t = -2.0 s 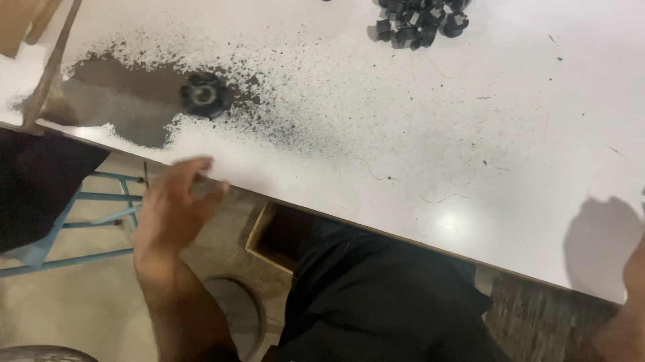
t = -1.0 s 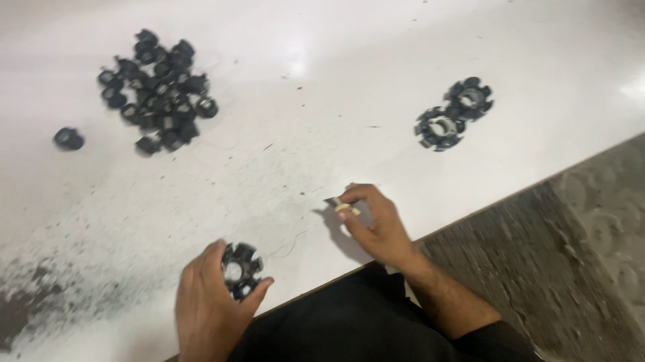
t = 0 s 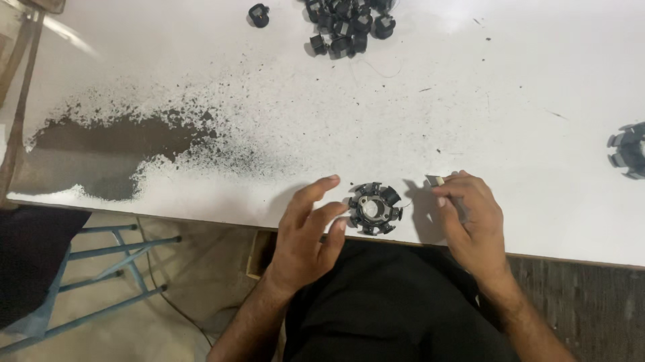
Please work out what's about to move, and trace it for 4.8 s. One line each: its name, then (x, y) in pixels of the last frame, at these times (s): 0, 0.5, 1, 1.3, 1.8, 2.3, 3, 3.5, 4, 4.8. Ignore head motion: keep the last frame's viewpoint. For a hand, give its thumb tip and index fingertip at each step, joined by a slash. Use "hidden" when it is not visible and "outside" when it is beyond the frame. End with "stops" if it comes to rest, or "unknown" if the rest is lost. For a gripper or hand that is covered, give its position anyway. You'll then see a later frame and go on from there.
small blade knife with taped handle: (439, 183) (404, 173) (396, 181) (397, 179) (396, 183) (406, 182) (401, 223) (403, 222) (398, 215) (405, 204)
left hand: (348, 220)/(344, 207) (396, 221)/(366, 209) (341, 215)/(337, 211) (384, 213)/(367, 205) (362, 215)/(355, 214) (377, 242)/(376, 224) (374, 216)/(372, 207) (376, 211)/(373, 206) (377, 209)/(375, 207) (374, 204)/(369, 196)
right hand: (439, 198)/(435, 191) (394, 192)/(400, 183) (390, 194)/(398, 188) (393, 193)/(400, 187) (392, 195)/(400, 189) (402, 200)/(406, 195) (394, 225)/(397, 212) (395, 222)/(397, 211) (394, 220)/(395, 211) (399, 206)/(405, 198)

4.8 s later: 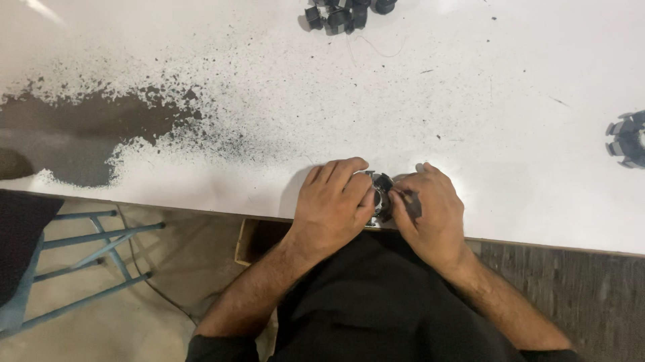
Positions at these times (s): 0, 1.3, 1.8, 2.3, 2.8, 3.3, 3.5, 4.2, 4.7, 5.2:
small blade knife with taped handle: (401, 191) (394, 210) (392, 208) (400, 197) (530, 158) (446, 184) (408, 190) (414, 199) (403, 204) (408, 203)
black stator ring with metal hub: (371, 198) (373, 201) (374, 201) (385, 201) (506, 154) (515, 153) stops
black stator ring with metal hub: hidden (279, 64) (279, 64) (279, 64) (306, 107) (378, 192) stops
left hand: (369, 191)/(364, 182) (365, 201)/(359, 196) (370, 199)/(365, 199) (366, 195)/(363, 191) (307, 153)/(267, 89) (392, 227)/(383, 168) (389, 204)/(375, 187) (390, 205)/(388, 187) (378, 197)/(378, 186) (382, 189)/(378, 184)
right hand: (394, 193)/(401, 185) (384, 210)/(388, 202) (384, 208)/(390, 202) (401, 202)/(403, 194) (521, 155)/(534, 158) (444, 193)/(455, 184) (402, 191)/(410, 182) (405, 199)/(416, 189) (397, 206)/(401, 194) (400, 202)/(404, 192)

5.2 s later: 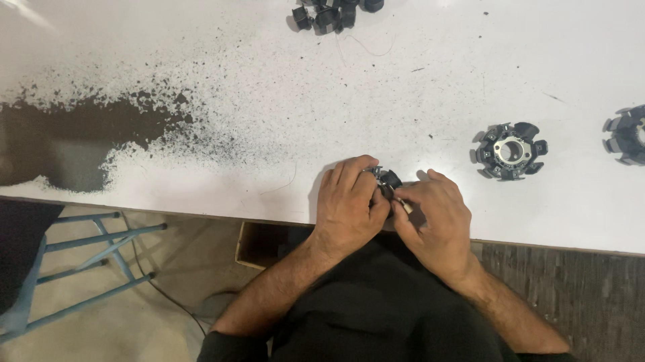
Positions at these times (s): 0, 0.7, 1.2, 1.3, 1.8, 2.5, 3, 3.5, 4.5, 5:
small blade knife with taped handle: (403, 204) (414, 198) (407, 194) (407, 196) (404, 193) (405, 216) (402, 215) (421, 200) (472, 194) (416, 199)
black stator ring with metal hub: (377, 193) (377, 194) (374, 195) (375, 194) (375, 196) (379, 204) (381, 204) (408, 199) (531, 153) (531, 153)
black stator ring with metal hub: hidden hidden hidden hidden hidden hidden hidden (196, 118) (378, 194) (378, 204)
left hand: (377, 191)/(373, 186) (374, 191)/(365, 166) (369, 184)/(367, 173) (368, 189)/(367, 173) (367, 201)/(372, 190) (370, 196)/(371, 185) (369, 206)/(369, 196) (393, 213)/(396, 202) (396, 236)/(379, 155) (394, 223)/(372, 176)
right hand: (396, 203)/(399, 193) (405, 197)/(412, 189) (399, 194)/(405, 187) (397, 194)/(403, 188) (395, 196)/(400, 186) (393, 213)/(399, 204) (391, 214)/(396, 205) (418, 197)/(419, 190) (469, 200)/(483, 194) (409, 203)/(415, 194)

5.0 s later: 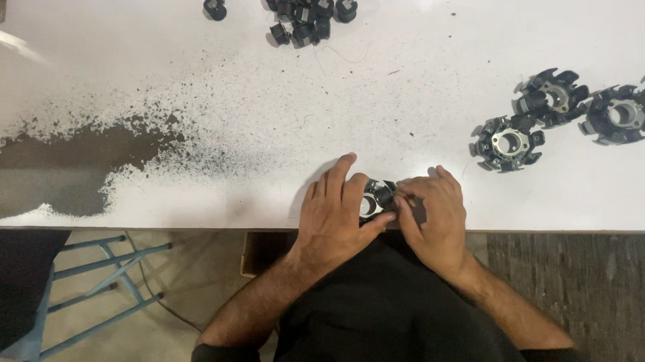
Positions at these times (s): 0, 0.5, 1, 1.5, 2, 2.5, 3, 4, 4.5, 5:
small blade knife with taped handle: (406, 195) (400, 195) (396, 212) (393, 211) (399, 214) (396, 212) (400, 202) (396, 213) stops
left hand: (388, 220)/(362, 177) (337, 227)/(326, 215) (371, 206)/(367, 190) (370, 209)/(369, 199) (371, 203)/(367, 200) (369, 200)/(362, 196) (356, 202)/(358, 193) (358, 207)/(357, 200) (353, 202)/(350, 191) (360, 183)/(356, 182)
right hand: (400, 199)/(405, 190) (392, 196)/(398, 187) (392, 214)/(396, 202) (389, 213)/(392, 203) (391, 214)/(392, 204) (389, 213)/(390, 201) (390, 202)/(392, 193) (383, 210)/(388, 203) stops

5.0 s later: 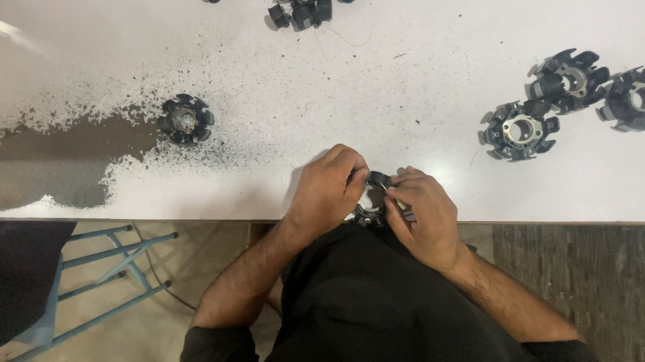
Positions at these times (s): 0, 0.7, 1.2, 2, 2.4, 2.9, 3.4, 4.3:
small blade knife with taped handle: (399, 203) (397, 203) (394, 208) (455, 177) (529, 130) (439, 178) (407, 176) (406, 195)
black stator ring with metal hub: (370, 198) (372, 199) (372, 199) (424, 174) (504, 136) stops
black stator ring with metal hub: (185, 119) (185, 119) (185, 119) (185, 119) (257, 140) (374, 179) (371, 179) (376, 182)
left hand: (364, 173)/(360, 171) (363, 193)/(363, 181) (360, 195)/(357, 184) (291, 155)/(272, 138) (270, 178)/(195, 124) (385, 217)/(366, 158) (351, 188)/(345, 189) (376, 186)/(374, 174)
right hand: (386, 200)/(392, 191) (385, 202)/(390, 194) (383, 206)/(388, 200) (441, 171)/(446, 164) (526, 140)/(534, 138) (439, 186)/(449, 176) (400, 177)/(407, 167) (398, 196)/(401, 184)

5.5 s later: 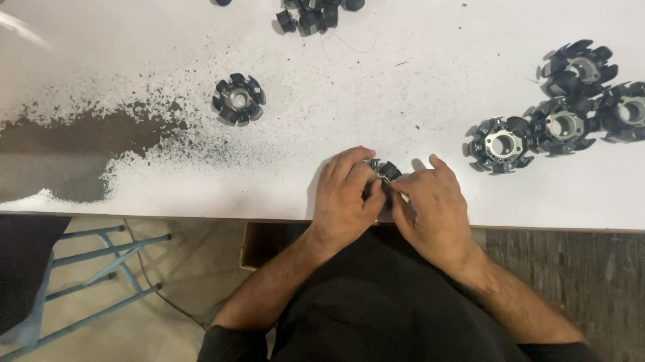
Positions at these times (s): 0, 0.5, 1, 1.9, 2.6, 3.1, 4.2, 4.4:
small blade knife with taped handle: (401, 194) (407, 185) (404, 187) (402, 202) (396, 192) (487, 155) (393, 183) (388, 181)
black stator ring with metal hub: (376, 185) (376, 184) (371, 188) (377, 193) (382, 190) (468, 158) (483, 149) (483, 149)
black stator ring with metal hub: (239, 100) (239, 100) (239, 100) (239, 100) (239, 100) (255, 116) (358, 184) (354, 184)
left hand: (376, 183)/(372, 175) (373, 181)/(367, 167) (358, 184)/(361, 175) (362, 192)/(361, 185) (372, 196)/(372, 186) (275, 136)/(218, 90) (346, 197)/(341, 195) (309, 195)/(303, 190)
right hand: (396, 197)/(398, 187) (400, 185)/(407, 176) (396, 187)/(402, 179) (391, 199)/(395, 191) (393, 199)/(394, 191) (481, 155)/(492, 152) (380, 184)/(389, 174) (380, 184)/(388, 173)

